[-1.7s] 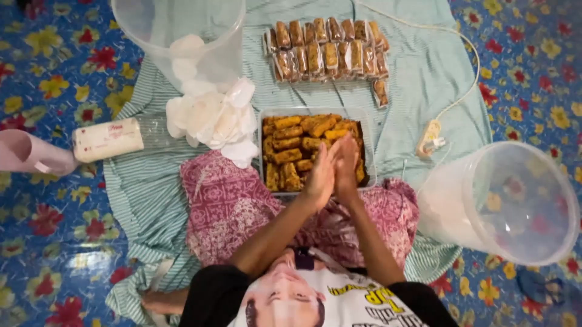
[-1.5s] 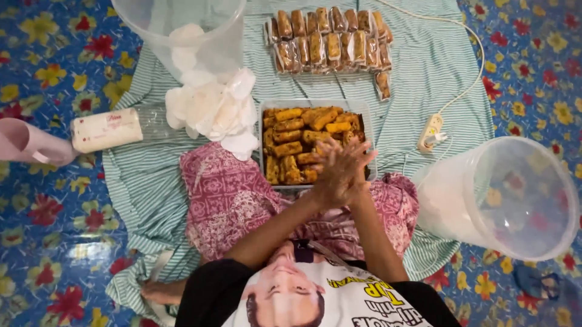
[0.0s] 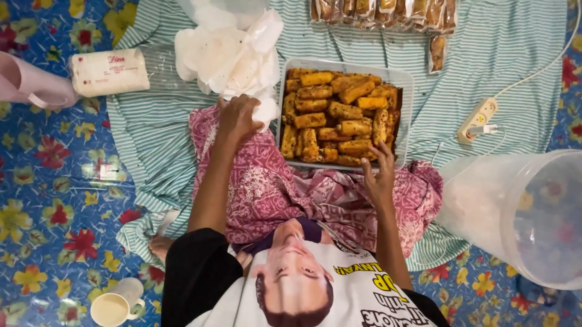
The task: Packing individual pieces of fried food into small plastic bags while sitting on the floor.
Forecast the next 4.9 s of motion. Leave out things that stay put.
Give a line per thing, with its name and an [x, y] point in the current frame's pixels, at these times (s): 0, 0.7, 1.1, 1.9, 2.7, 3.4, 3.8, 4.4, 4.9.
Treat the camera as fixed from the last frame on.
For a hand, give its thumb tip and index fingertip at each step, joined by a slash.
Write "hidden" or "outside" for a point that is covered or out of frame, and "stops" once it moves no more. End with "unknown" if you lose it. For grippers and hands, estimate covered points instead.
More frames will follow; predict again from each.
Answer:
white oval paper liner: hidden [233, 81] [315, 138] [342, 189] [314, 173] [302, 153] [297, 150] [308, 152] [331, 167]
piece of fried food: [355, 146] [355, 146] [355, 146] [355, 146] [355, 146] [348, 151] [345, 154] [351, 157] [329, 164]
left hand: [260, 124]/[257, 104] [227, 88]/[225, 79] [301, 151]/[297, 137] [331, 184]/[329, 182] [298, 152]/[323, 156] [284, 134]/[310, 137] [280, 132]/[305, 132] [290, 135]/[307, 132] [315, 147]/[335, 150]
right hand: [363, 160]/[368, 148] [361, 165]/[365, 154] [346, 177]/[347, 165] [343, 200]/[353, 188] [343, 174]/[350, 168] [359, 152]/[355, 144] [359, 160]/[357, 145] [354, 170]/[360, 153] [331, 180]/[340, 165]

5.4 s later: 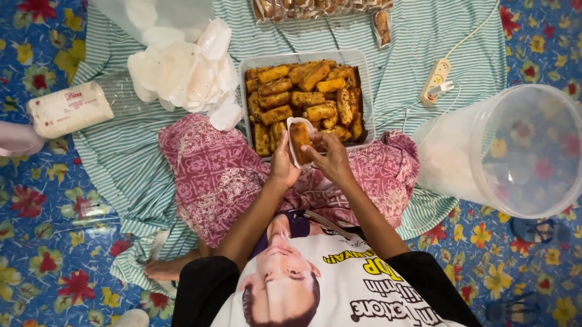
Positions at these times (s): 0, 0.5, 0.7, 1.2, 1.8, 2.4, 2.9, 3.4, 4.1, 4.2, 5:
white oval paper liner: [299, 142] [299, 144] [299, 151] [309, 164] [317, 154] [296, 128] [277, 98] [272, 102] [271, 100] [274, 98] [268, 102]
piece of fried food: [301, 143] [299, 146] [297, 153] [309, 164] [316, 153] [292, 130] [276, 101] [272, 103] [271, 101] [274, 99] [268, 102]
left hand: [282, 130]/[300, 126] [286, 130]/[301, 133] [291, 133]/[305, 140] [311, 146]/[316, 141] [313, 164]/[316, 142] [292, 139]/[287, 124] [276, 109]/[267, 97] [258, 103]/[255, 100] [263, 107]/[261, 109] [287, 121]/[277, 84] [327, 124]/[325, 99]
right hand: [303, 149]/[311, 139] [311, 146]/[317, 133] [322, 151]/[324, 134] [319, 173]/[318, 143] [321, 162]/[325, 139] [325, 139]/[329, 124] [340, 134]/[341, 127] [338, 134]/[339, 127] [338, 142]/[338, 135] [336, 143]/[335, 136] [379, 129]/[340, 112]

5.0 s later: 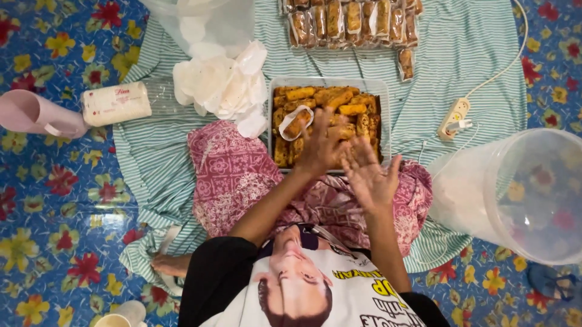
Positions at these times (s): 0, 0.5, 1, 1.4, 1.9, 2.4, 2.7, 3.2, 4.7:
pile of white paper liners: [221, 84] [221, 84] [221, 84] [218, 76] [212, 77] [211, 79] [211, 76] [200, 74] [200, 74]
clear plastic bucket: [517, 194] [517, 194] [517, 194] [517, 194] [517, 194] [517, 194] [517, 194] [517, 194] [456, 186]
left hand: [350, 148]/[351, 124] [343, 123]/[364, 124] [334, 145]/[331, 141] [253, 103]/[251, 97] [239, 81]/[235, 78] [251, 100]/[259, 101] [241, 100]/[250, 95] [265, 105]/[265, 101] [419, 200]/[478, 192]
right hand: [400, 159]/[364, 138] [353, 144]/[366, 124] [346, 156]/[356, 140] [357, 159]/[361, 148] [358, 163]/[360, 155] [356, 163]/[357, 154] [356, 164]/[358, 156] [375, 179]/[376, 167] [454, 256]/[498, 249]

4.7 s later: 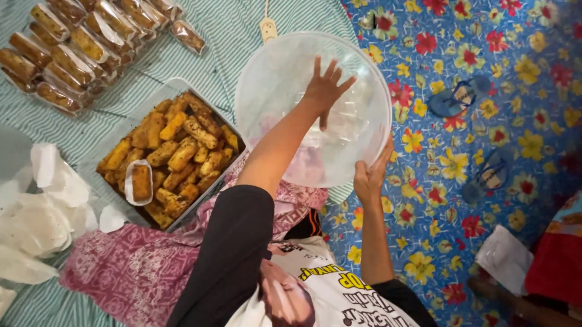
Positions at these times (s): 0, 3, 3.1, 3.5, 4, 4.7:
clear plastic bucket: [314, 109] hidden hidden [359, 79] [340, 96] [346, 88]
bunch of clear plastic bags: [335, 118] [57, 304] [48, 302] [36, 303] stops
small clear plastic bag: hidden hidden hidden hidden [326, 108] [322, 81]
left hand: [320, 128]/[354, 76] [39, 316]/[81, 310] [37, 322]/[73, 321] [84, 212]/[72, 210] [323, 116]/[333, 98] [319, 103]/[316, 94]

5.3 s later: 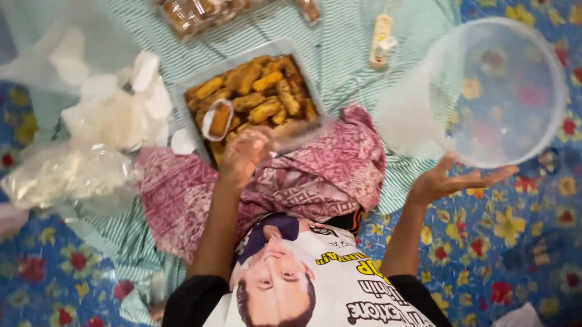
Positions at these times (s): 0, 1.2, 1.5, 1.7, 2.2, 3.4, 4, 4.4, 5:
clear plastic bucket: [475, 95] [453, 109] stops
small clear plastic bag: [293, 136] [255, 155] [257, 156] [260, 162] [269, 169] [224, 147] [225, 146] [227, 152] [236, 139]
left hand: [259, 144]/[263, 141] [220, 148]/[223, 147] [219, 151]/[222, 151] [223, 156]/[226, 156] [229, 163]/[233, 163] [235, 164]/[234, 150] [245, 165]/[242, 160] [245, 165]/[248, 171] [233, 161]/[230, 152]
right hand: [451, 152]/[498, 163] [291, 153]/[288, 151] [293, 160]/[290, 156] [289, 162]/[292, 160] [301, 168]/[304, 167] [264, 162]/[262, 152] [255, 168]/[261, 170] [264, 163]/[266, 162] [264, 156]/[263, 165]

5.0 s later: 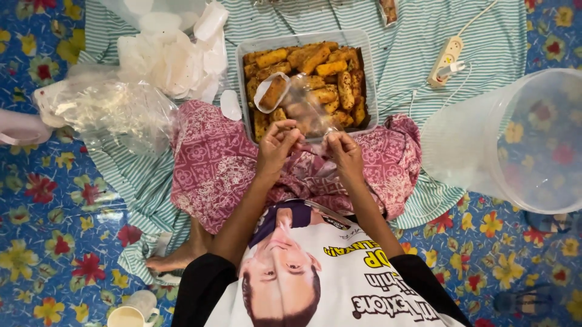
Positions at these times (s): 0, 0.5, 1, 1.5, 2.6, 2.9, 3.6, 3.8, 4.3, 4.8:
small clear plastic bag: [307, 111] [311, 123] [307, 146] [311, 149] [311, 157] [314, 155] [316, 120] [314, 115] [318, 125] [339, 127]
left hand: [297, 131]/[295, 123] [317, 150]/[317, 134] [307, 141]/[305, 143] [313, 151]/[305, 147] [301, 140]/[299, 138] [304, 141]/[302, 137] [306, 130]/[296, 118] [328, 146]/[317, 130] [314, 140]/[314, 122] [318, 131]/[322, 125]
right hand: [330, 136]/[325, 144] [326, 140]/[321, 133] [320, 146]/[320, 126] [317, 146]/[314, 136] [339, 145]/[336, 145] [339, 148]/[331, 144] [325, 143]/[336, 126] [319, 141]/[329, 121] [318, 153]/[325, 128] [345, 144]/[332, 133]

